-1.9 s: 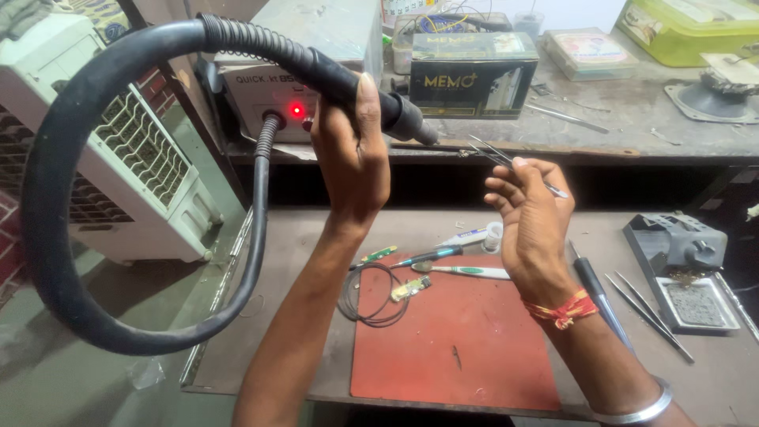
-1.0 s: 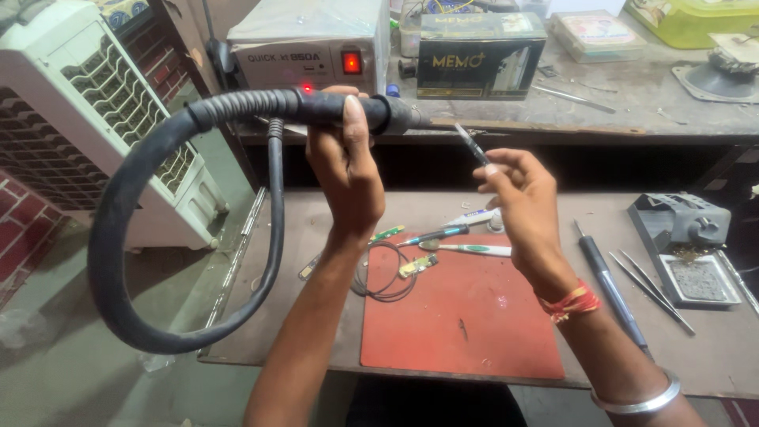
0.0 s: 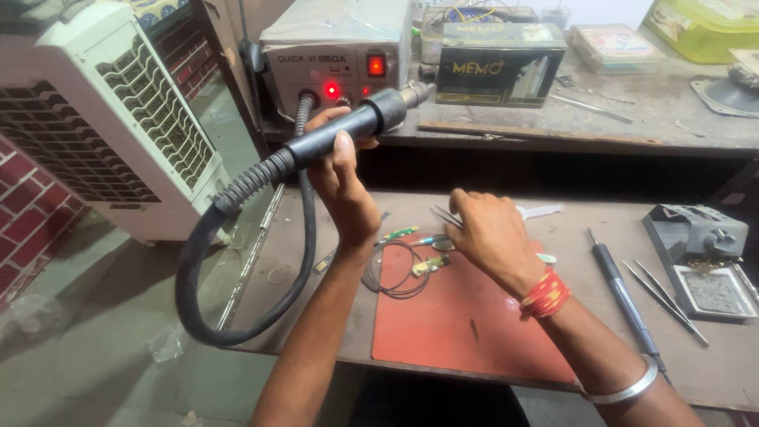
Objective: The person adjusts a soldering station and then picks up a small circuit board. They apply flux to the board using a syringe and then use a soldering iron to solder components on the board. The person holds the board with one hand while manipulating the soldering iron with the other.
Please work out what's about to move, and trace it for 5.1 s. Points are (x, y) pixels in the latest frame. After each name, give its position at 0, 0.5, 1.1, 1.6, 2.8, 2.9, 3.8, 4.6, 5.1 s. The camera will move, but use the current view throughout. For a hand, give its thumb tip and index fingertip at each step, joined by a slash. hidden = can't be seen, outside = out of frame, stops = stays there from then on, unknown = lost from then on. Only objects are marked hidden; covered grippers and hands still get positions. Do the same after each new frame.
black hot air gun with hose: (342, 130) (286, 88) (267, 57) (265, 59) (262, 36) (264, 31) (249, 36) (242, 41) (246, 48)
left hand: (343, 139)/(347, 116) (273, 96)/(276, 74) (255, 70)/(266, 55) (251, 72)/(265, 57) (240, 50)/(262, 36) (242, 42)/(268, 33) (243, 36)/(248, 41) (247, 41)/(246, 64) (248, 48)/(254, 65)
right hand: (447, 222)/(459, 212) (362, 100)/(372, 80) (371, 63)/(371, 30) (374, 68)/(370, 33) (376, 72)/(376, 46) stops

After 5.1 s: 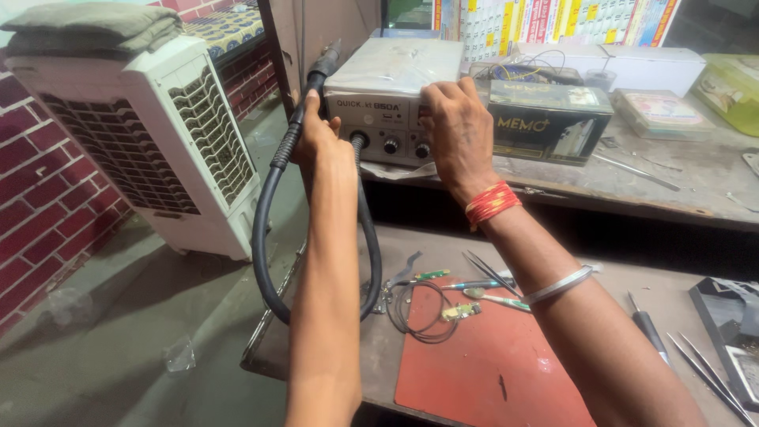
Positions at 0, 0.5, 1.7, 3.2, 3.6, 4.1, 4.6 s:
left hand: (311, 92)/(314, 106) (301, 100)/(314, 109) (401, 110)/(395, 120) (540, 199)/(522, 191) stops
right hand: (427, 120)/(429, 103) (428, 120)/(429, 102) (430, 148)/(434, 91) (561, 197)/(559, 180) stops

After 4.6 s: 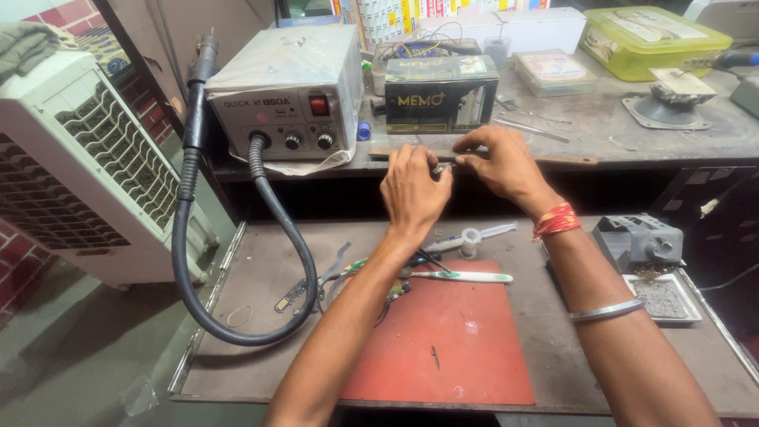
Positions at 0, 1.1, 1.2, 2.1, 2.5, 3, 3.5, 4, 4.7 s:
left hand: (449, 167)/(431, 165) (439, 167)/(432, 156) (438, 166)/(430, 151) (439, 183)/(433, 160) (435, 184)/(430, 156) (429, 185)/(427, 165) stops
right hand: (460, 158)/(459, 145) (467, 147)/(463, 136) (466, 138)/(463, 132) (452, 168)/(453, 157) (455, 175)/(457, 156) (456, 183)/(459, 161) (455, 186)/(459, 166) stops

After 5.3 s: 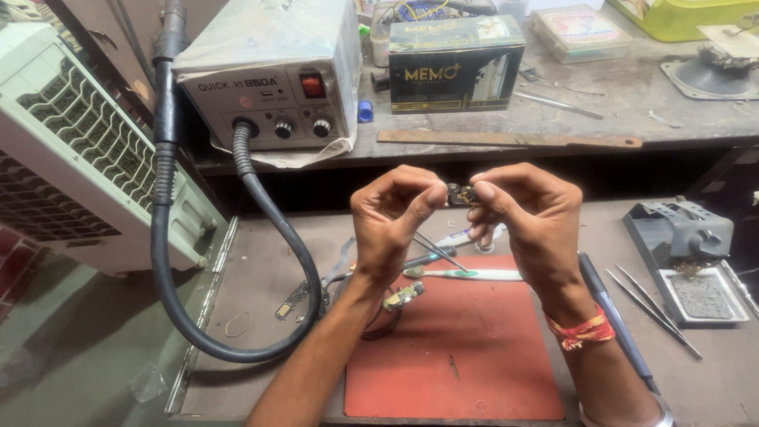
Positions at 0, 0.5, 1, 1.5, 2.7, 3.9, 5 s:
left hand: (440, 194)/(438, 191) (435, 191)/(437, 193) (433, 189)/(437, 191) (433, 187)/(439, 170) (435, 186)/(443, 173) (435, 188)/(442, 176) (445, 202)/(451, 177)
right hand: (483, 186)/(478, 183) (484, 188)/(476, 188) (484, 188)/(475, 182) (471, 198)/(474, 174) (463, 214)/(477, 188) (458, 223)/(470, 192) (459, 224)/(475, 196)

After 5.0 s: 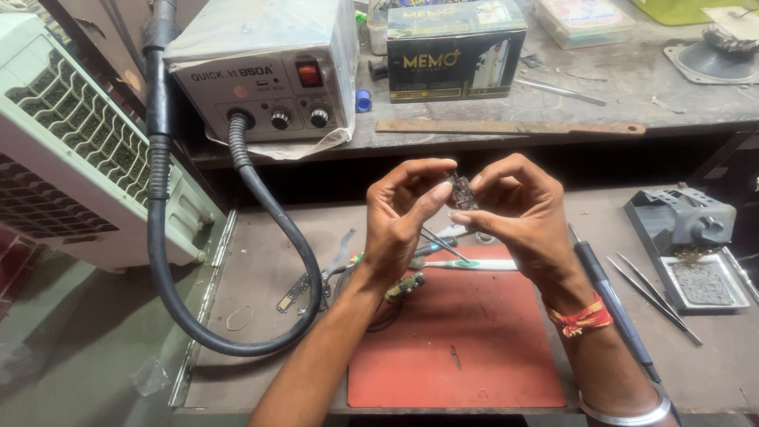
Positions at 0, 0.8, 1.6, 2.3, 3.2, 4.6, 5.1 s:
small dark circuit board: (461, 192) (458, 188) (461, 185) (520, 213) (558, 233) (529, 246) (551, 236)
blue soldering iron: (608, 299) (608, 299) (608, 299) hidden hidden (638, 273) (603, 252)
left hand: (446, 193)/(451, 167) (455, 198)/(451, 159) (462, 205)/(457, 160) (526, 242)/(523, 186) (560, 261)/(560, 210) (538, 260)/(530, 222) (573, 241)/(560, 222)
right hand: (460, 215)/(476, 186) (459, 212)/(475, 184) (474, 193)/(474, 184) (536, 221)/(537, 215) (577, 251)/(575, 241) (627, 272)/(637, 267) (598, 258)/(600, 245)

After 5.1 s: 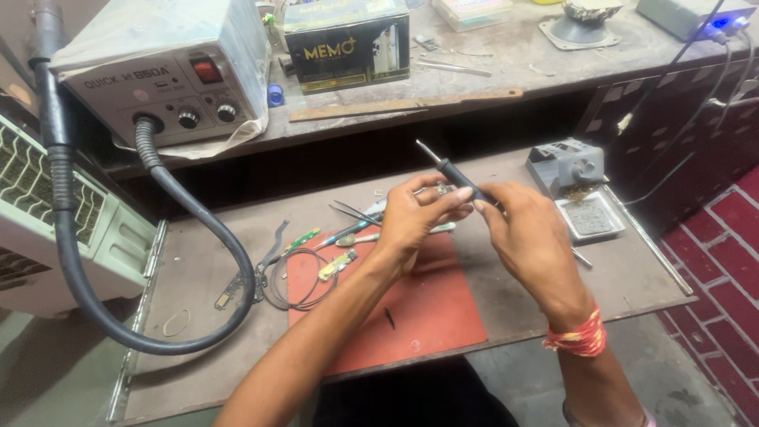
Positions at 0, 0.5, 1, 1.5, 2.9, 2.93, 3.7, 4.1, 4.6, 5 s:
small dark circuit board: (448, 193) (440, 191) (432, 189) (424, 187) (376, 227) (377, 229) hidden hidden hidden (364, 236)
blue soldering iron: (478, 195) (466, 190) (479, 186) (504, 172) (505, 181) (506, 180) (531, 182) (533, 174) (511, 157) (528, 150)
flux syringe: (406, 188) (406, 188) (406, 188) (406, 188) (406, 188) (406, 188) (409, 187) (420, 174) (466, 198) (486, 195)
left hand: (463, 193)/(456, 181) (461, 183)/(457, 182) (462, 177)/(459, 175) (425, 199)/(432, 174) (365, 204)/(373, 192) (368, 205)/(378, 196) (379, 208)/(378, 199) (392, 200)/(389, 182) (429, 217)/(429, 200) (355, 189)/(369, 183)
right hand: (480, 203)/(482, 192) (469, 208)/(480, 207) (495, 187)/(476, 171) (524, 175)/(502, 154) (521, 173)/(506, 161) (522, 175)/(506, 161) (552, 189)/(538, 156) (558, 179)/(544, 149) (571, 171)/(523, 136) (588, 168)/(537, 141)

